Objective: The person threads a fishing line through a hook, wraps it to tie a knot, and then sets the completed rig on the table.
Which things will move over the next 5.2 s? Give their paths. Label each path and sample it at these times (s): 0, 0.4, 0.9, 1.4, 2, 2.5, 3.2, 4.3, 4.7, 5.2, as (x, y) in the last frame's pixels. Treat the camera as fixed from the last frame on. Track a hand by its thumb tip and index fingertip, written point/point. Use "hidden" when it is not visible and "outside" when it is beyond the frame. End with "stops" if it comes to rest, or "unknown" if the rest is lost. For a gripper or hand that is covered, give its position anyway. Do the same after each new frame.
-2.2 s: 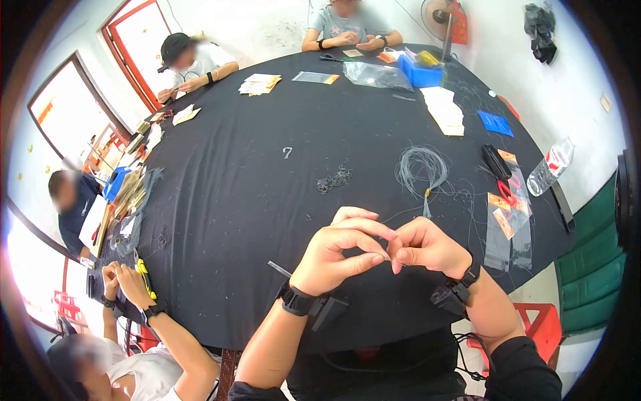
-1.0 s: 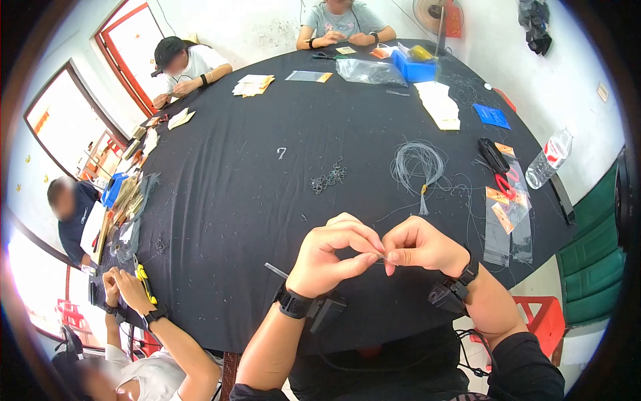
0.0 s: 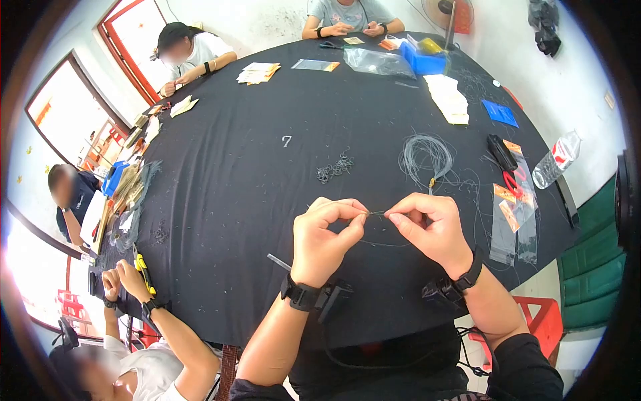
small metal fishing hook: (371, 214) (373, 217) (380, 228) (371, 218) (386, 234) (385, 231) (372, 219) (392, 237) (389, 233) (374, 217)
thin gray fishing line strand: (382, 214) (383, 216) (388, 218) (374, 230) (389, 224) (387, 223) (378, 225) (392, 223) (389, 226) (374, 230)
left hand: (359, 219)/(362, 215) (362, 223)/(363, 219) (370, 232)/(371, 228) (363, 224)/(364, 221) (374, 239)/(377, 233) (375, 237)/(376, 232) (362, 225)/(365, 222) (379, 241)/(381, 237) (376, 236)/(377, 234) (362, 223)/(365, 221)
right hand: (392, 218)/(392, 215) (394, 216)/(394, 215) (398, 215)/(396, 212) (376, 239)/(373, 236) (395, 219)/(392, 214) (393, 216)/(395, 216) (381, 230)/(382, 229) (397, 219)/(399, 214) (389, 223)/(390, 224) (378, 237)/(378, 237)

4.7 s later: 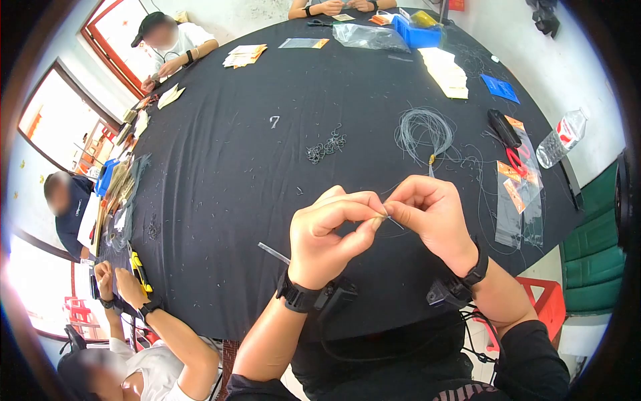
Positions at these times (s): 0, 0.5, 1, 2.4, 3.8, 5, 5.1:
small metal fishing hook: (387, 217) (369, 200) (392, 221) (375, 206) (372, 200) (386, 210) (384, 210)
thin gray fishing line strand: (387, 209) (370, 214) (390, 210) (375, 216) (372, 212) (386, 202) (384, 203)
left hand: (372, 221)/(373, 219) (355, 206)/(358, 204) (377, 225)/(383, 218) (364, 212)/(366, 208) (360, 207)/(361, 202) (371, 216)/(375, 212) (370, 215)/(373, 212)
right hand: (386, 205)/(387, 207) (374, 221)/(374, 222) (394, 203)/(395, 203) (381, 219)/(383, 217) (375, 216)/(376, 219) (388, 201)/(393, 203) (386, 202)/(387, 208)

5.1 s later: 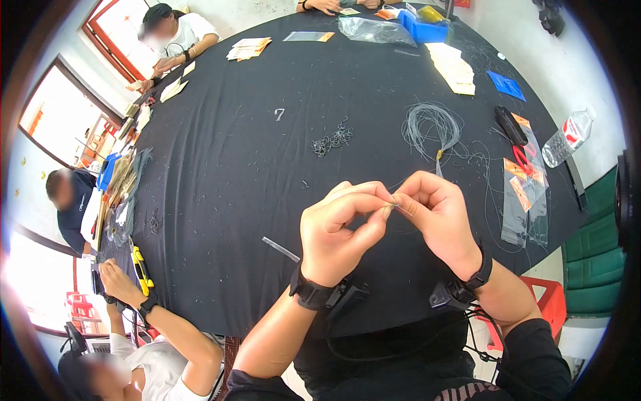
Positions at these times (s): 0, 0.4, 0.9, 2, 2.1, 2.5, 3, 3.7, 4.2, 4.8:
small metal fishing hook: (394, 205) (381, 194) (399, 214) (394, 202) (393, 201) (360, 177) (339, 172) (397, 199) (397, 200) (390, 199)
thin gray fishing line strand: (394, 197) (380, 208) (396, 206) (396, 195) (396, 195) (370, 206) (350, 204) (401, 198) (401, 198) (395, 196)
left hand: (379, 210)/(383, 207) (370, 200)/(371, 195) (392, 220)/(394, 213) (383, 207)/(386, 203) (381, 205)/(386, 202) (349, 180)/(355, 179) (334, 177)/(338, 174) (388, 200)/(394, 198) (388, 201)/(392, 198) (381, 199)/(385, 197)
right hand: (396, 197)/(396, 203) (383, 214)/(382, 216) (401, 203)/(404, 199) (396, 193)/(404, 201) (397, 195)/(403, 202) (369, 228)/(382, 232) (379, 220)/(368, 215) (401, 197)/(409, 195) (404, 196)/(411, 195) (399, 199)/(407, 192)

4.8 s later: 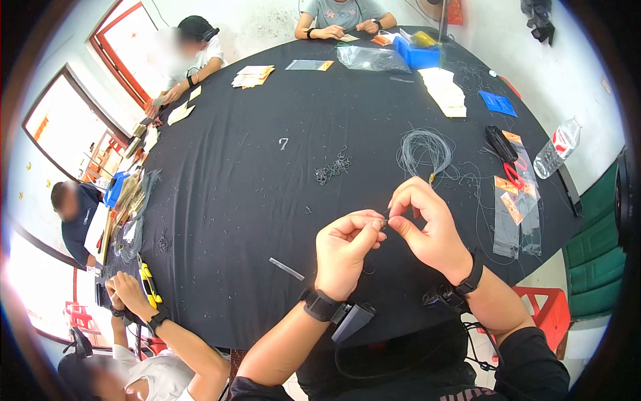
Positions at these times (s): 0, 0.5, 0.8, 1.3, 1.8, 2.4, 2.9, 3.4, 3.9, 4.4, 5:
small metal fishing hook: (384, 222) (383, 223) (367, 214) (351, 207) (347, 206) (373, 219) (385, 232) (384, 232) (388, 237) stops
thin gray fishing line strand: (388, 219) (391, 223) (392, 208) (415, 182) (426, 177) (395, 207) (392, 228) (391, 229) (393, 233) stops
left hand: (376, 222)/(379, 220) (375, 222)/(378, 220) (360, 215)/(364, 214) (344, 210)/(347, 206) (340, 207)/(341, 204) (362, 222)/(365, 223) (375, 234)/(374, 231) (375, 234)/(373, 234) (379, 238)/(377, 237) (381, 239)/(378, 240) (384, 240)/(382, 239)
right hand: (391, 222)/(398, 215) (396, 220)/(402, 219) (413, 197)/(423, 200) (496, 140)/(488, 143) (522, 136)/(514, 133) (423, 207)/(398, 190) (398, 229)/(394, 233) (399, 231)/(395, 234) (398, 233)/(392, 236) (401, 232)/(400, 243) (400, 233)/(404, 242)

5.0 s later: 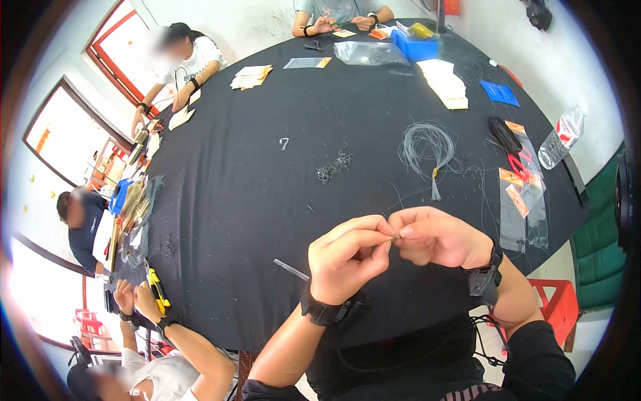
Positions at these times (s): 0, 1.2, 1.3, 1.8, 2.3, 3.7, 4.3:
small metal fishing hook: (395, 238) (388, 231) (388, 230) (393, 215) (389, 223) (389, 223) (366, 212)
thin gray fishing line strand: (399, 234) (406, 242) (405, 243) (406, 231) (403, 230) (396, 219) (386, 210)
left hand: (385, 239)/(383, 239) (385, 229)/(380, 233) (385, 229)/(379, 234) (382, 225)/(385, 218) (382, 226)/(386, 224) (380, 229)/(379, 221) (356, 214)/(353, 212)
right hand: (401, 232)/(406, 240) (389, 232)/(394, 234) (390, 232)/(394, 233) (399, 219)/(401, 216) (394, 224)/(394, 219) (397, 228)/(398, 220) (398, 217)/(398, 213)

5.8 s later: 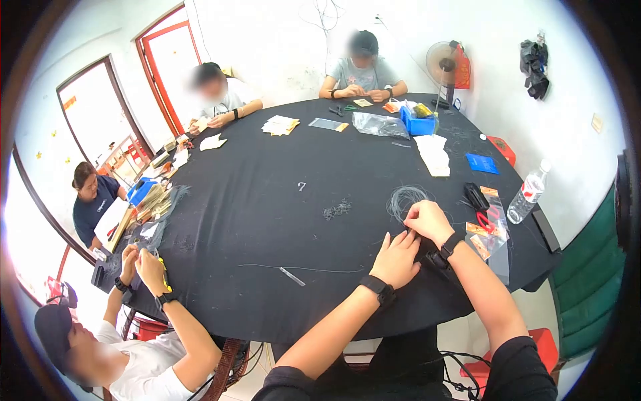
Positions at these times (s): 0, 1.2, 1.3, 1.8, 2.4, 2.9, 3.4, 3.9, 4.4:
thin gray fishing line strand: (405, 220) (425, 151) (423, 160) (395, 184) (385, 180) (419, 160) (407, 179) (417, 214) (378, 243)
left hand: (416, 263)/(417, 238) (411, 265)/(414, 242) (411, 266)/(414, 242) (410, 264)/(413, 242) (410, 264)/(413, 242) (411, 265)/(413, 243) (403, 240)/(407, 229) (405, 234)/(410, 218) (351, 216)/(373, 216)
right hand: (408, 222)/(411, 220) (430, 105)/(428, 106) (427, 127)/(429, 129) (401, 189)/(391, 172) (383, 173)/(384, 169) (425, 102)/(424, 101) (409, 150)/(409, 157) (427, 206)/(424, 213) (369, 261)/(367, 269)

